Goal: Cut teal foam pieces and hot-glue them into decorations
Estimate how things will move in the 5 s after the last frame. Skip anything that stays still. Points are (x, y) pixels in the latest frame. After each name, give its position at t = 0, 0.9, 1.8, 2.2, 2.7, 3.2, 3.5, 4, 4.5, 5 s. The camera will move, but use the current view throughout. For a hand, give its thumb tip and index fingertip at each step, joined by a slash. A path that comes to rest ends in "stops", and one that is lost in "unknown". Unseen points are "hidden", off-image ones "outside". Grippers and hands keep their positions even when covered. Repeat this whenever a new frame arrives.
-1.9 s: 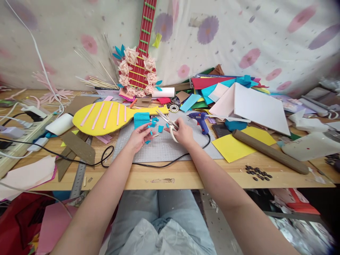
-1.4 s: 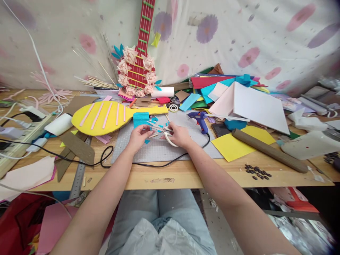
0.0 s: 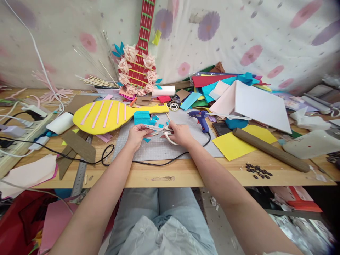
white-handled scissors: (165, 132) (166, 131) (166, 131) (167, 131) (179, 121) (180, 122) (180, 123) (178, 119) (184, 124) (184, 124)
small teal foam piece: (150, 127) (150, 128) (150, 128) (150, 128) (147, 125) (140, 122) hidden hidden hidden hidden
left hand: (154, 130)/(148, 128) (152, 129)/(147, 127) (154, 129)/(148, 128) (154, 129)/(148, 128) (148, 125)/(144, 124) (144, 123)/(142, 119) (165, 123)/(160, 120) (163, 121)/(162, 120) (143, 117)/(141, 121) (131, 113)/(133, 117)
right hand: (163, 134)/(168, 129) (166, 133)/(170, 129) (166, 133)/(171, 129) (166, 133)/(170, 129) (177, 125)/(183, 121) (183, 126)/(183, 122) (184, 122)/(183, 119) (180, 122)/(177, 120) (172, 127)/(168, 116) (169, 122)/(171, 129)

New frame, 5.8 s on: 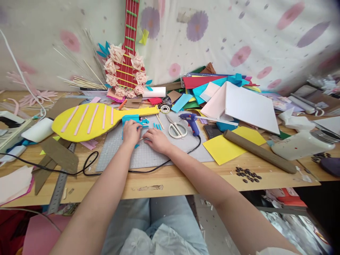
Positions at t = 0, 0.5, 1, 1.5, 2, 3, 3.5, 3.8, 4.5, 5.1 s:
short wooden stick: (142, 139) (144, 141) (150, 126) (146, 127) stops
right hand: (145, 141)/(144, 139) (147, 141)/(148, 140) (152, 126)/(152, 127) (147, 126)/(149, 128) (142, 126)/(145, 130) (144, 130)/(149, 134) (146, 131)/(148, 130) (146, 131)/(147, 129) (148, 131)/(147, 129) (149, 129)/(149, 129)

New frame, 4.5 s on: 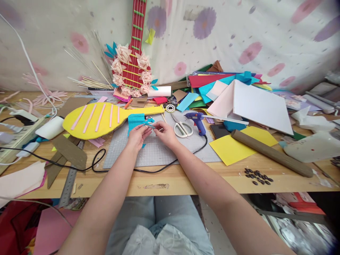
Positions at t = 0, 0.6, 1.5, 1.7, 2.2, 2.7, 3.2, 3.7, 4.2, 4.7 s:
small teal foam piece: (150, 125) (150, 125) (151, 125) (150, 125) (150, 124) (151, 127) (152, 127) (152, 126) (155, 133) (155, 133)
short wooden stick: (151, 126) (151, 126) (151, 127) (150, 127) (150, 125) (150, 126) (150, 127) (149, 128) (142, 123) (148, 127)
left hand: (149, 126)/(146, 125) (151, 126)/(149, 124) (149, 123)/(148, 122) (148, 122)/(147, 122) (143, 118)/(149, 122) (151, 123)/(147, 126) (155, 126)/(149, 127) (152, 127)/(151, 126) (144, 121)/(142, 119) (150, 124)/(148, 125)
right hand: (154, 130)/(153, 128) (155, 128)/(155, 128) (153, 127)/(155, 127) (152, 126)/(154, 128) (154, 124)/(156, 129) (152, 126)/(152, 131) (150, 128)/(153, 132) (155, 126)/(155, 130) (159, 129)/(159, 126) (191, 127)/(198, 125)

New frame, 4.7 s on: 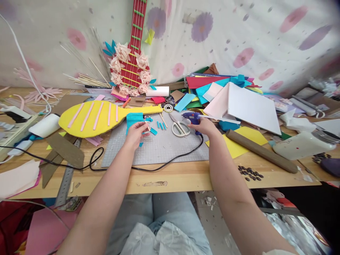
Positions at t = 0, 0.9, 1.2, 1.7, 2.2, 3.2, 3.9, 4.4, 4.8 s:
blue hot glue gun: (194, 118) (174, 125) (171, 126) (171, 126) (173, 125) (174, 125) (183, 119) (193, 118) (194, 118)
right hand: (189, 126)/(196, 125) (170, 130)/(174, 133) (168, 132)/(171, 134) (168, 132)/(171, 134) (169, 131)/(173, 132) (170, 130)/(175, 133) (177, 124)/(179, 128) (188, 122)/(196, 120) (168, 132)/(172, 123)

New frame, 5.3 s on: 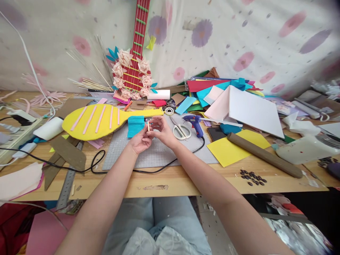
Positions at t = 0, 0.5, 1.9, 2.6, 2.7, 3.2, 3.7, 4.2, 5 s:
small teal foam piece: (155, 135) (155, 135) (154, 133) (151, 126) (152, 126) (155, 133) (157, 135) stops
short wooden stick: (149, 127) (161, 126) (158, 128) (157, 127) (157, 127) (157, 134) stops
left hand: (148, 123)/(151, 126) (154, 132)/(148, 131) (155, 136)/(155, 121) (155, 133)/(148, 122) (155, 131)/(149, 124) (155, 135)/(154, 135) (157, 135)/(156, 136) (161, 138)/(156, 137) (159, 136)/(157, 136)
right hand: (148, 132)/(154, 119) (158, 134)/(163, 121) (155, 133)/(161, 125) (158, 129)/(162, 122) (161, 126)/(164, 121) (158, 139)/(156, 125) (159, 141)/(153, 129) (159, 141)/(152, 129) (156, 133)/(160, 127)

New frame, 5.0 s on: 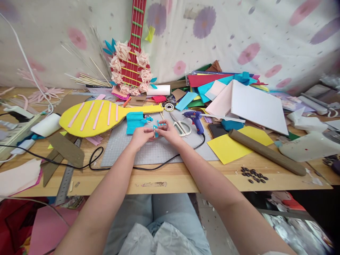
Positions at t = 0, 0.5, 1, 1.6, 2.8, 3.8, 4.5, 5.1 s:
left hand: (158, 133)/(156, 132) (160, 133)/(158, 132) (161, 134)/(158, 134) (162, 131)/(159, 133) (160, 131)/(157, 128) (161, 131)/(159, 126) stops
right hand: (155, 130)/(159, 124) (156, 128)/(163, 123) (154, 129)/(163, 125) (158, 126)/(166, 125) (155, 129)/(161, 122) (158, 124)/(162, 113) (157, 127)/(156, 117) (157, 126)/(158, 121)

